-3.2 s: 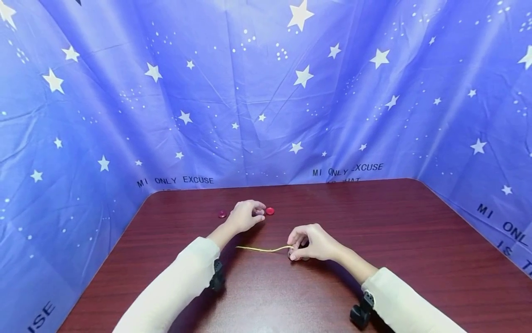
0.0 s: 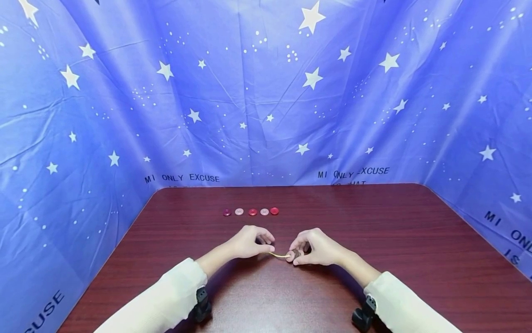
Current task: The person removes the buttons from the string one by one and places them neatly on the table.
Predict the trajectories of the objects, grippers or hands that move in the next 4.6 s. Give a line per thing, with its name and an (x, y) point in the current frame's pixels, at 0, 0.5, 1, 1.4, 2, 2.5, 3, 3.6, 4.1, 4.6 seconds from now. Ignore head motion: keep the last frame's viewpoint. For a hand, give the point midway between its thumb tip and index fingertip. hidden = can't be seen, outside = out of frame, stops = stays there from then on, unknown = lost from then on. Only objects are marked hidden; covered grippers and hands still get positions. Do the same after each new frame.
yellow string with buttons: (277, 255) (291, 247) (292, 247) (290, 245) (286, 245) (284, 242) (282, 241) stops
pale pink button: (290, 256) (288, 248) (288, 247) (282, 246) (275, 244) (273, 241) (270, 238) (270, 239) (265, 240) (260, 238)
left hand: (277, 248) (292, 253) (292, 251) (287, 249) (280, 247) (277, 243) (276, 238) (276, 239) (270, 240) (265, 239)
right hand: (296, 260) (294, 252) (294, 249) stops

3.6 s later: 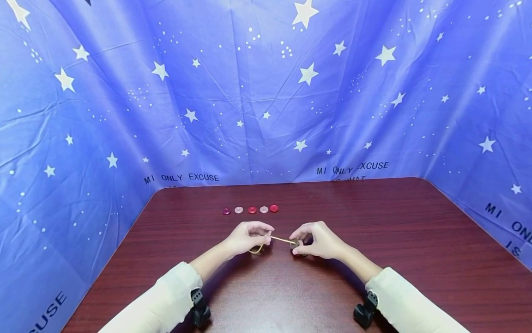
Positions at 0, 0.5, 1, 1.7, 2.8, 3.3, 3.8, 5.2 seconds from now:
yellow string with buttons: (280, 239) (280, 240) (277, 239) (275, 239) (269, 239) (267, 237) (271, 243) (272, 243)
pale pink button: (269, 237) (264, 238) (259, 236) (256, 237) (240, 236) (233, 233) (223, 223) (224, 217)
left hand: (275, 237) (268, 238) (264, 237) (261, 237) (245, 238) (237, 234) (227, 225) (227, 218)

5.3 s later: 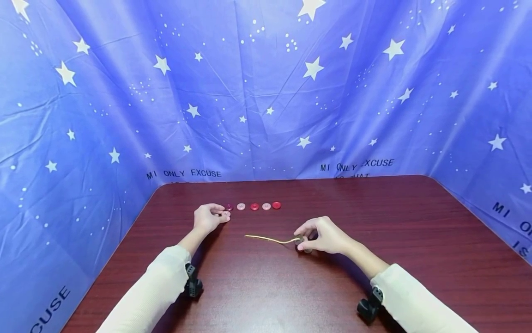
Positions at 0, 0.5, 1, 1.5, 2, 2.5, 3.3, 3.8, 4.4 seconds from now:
yellow string with buttons: (275, 240) (274, 240) (274, 241) (274, 241) (274, 240) (275, 241) (289, 238) (291, 237) (294, 237)
left hand: (229, 214) (229, 215) (229, 215) (229, 215) (231, 213) (252, 220) (289, 241) (293, 241) (296, 238)

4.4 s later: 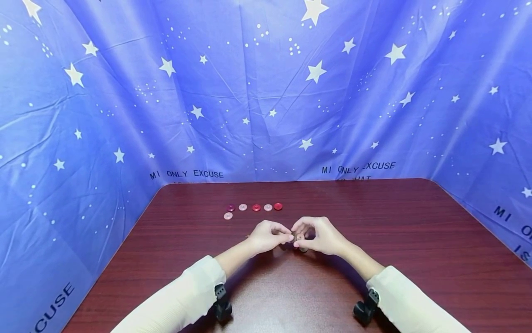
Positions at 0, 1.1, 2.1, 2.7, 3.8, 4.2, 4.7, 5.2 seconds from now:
yellow string with buttons: (295, 238) (288, 234) (284, 233) (280, 232) (276, 232) (275, 232) (282, 240) (281, 240)
dark olive-brown button: (293, 236) (278, 231) (268, 230) (261, 231) (248, 229) (242, 228) (235, 223) (233, 211)
left hand: (297, 239) (283, 232) (272, 230) (266, 231) (253, 230) (247, 230) (239, 224) (236, 213)

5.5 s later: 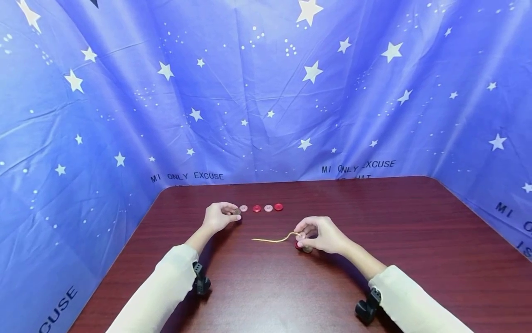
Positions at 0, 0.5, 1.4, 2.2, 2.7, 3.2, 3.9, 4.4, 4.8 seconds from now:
yellow string with buttons: (281, 240) (281, 240) (281, 241) (280, 240) (280, 240) (293, 234) (300, 248) (300, 248) (296, 242)
left hand: (242, 214) (246, 216) (246, 217) (249, 220) (267, 228) (292, 239) (301, 240) (301, 241) (297, 239)

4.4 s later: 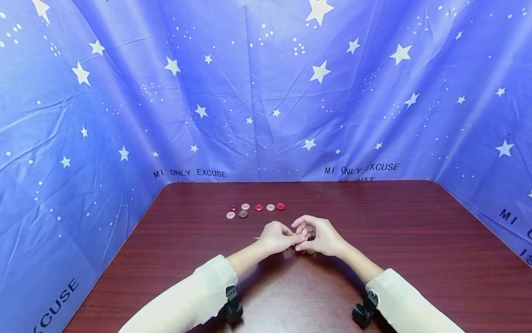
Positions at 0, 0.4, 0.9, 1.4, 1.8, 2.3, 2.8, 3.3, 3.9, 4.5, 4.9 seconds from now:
yellow string with buttons: (303, 249) (299, 242) (296, 244) (297, 243) (298, 243) (294, 233) (287, 234) (285, 235) (282, 234) (276, 230) (274, 230)
pale pink button: (302, 237) (296, 236) (292, 233) (293, 231) (294, 230) (284, 229) (279, 231) (274, 232) (265, 228) (254, 221) (247, 219)
left hand: (304, 242) (300, 239) (297, 235) (297, 231) (300, 230) (291, 230) (285, 233) (281, 233) (271, 229) (258, 223) (250, 220)
right hand: (299, 239) (300, 238) (302, 252) (298, 248) (299, 249) (300, 244) (300, 246) (300, 245) (304, 246) stops

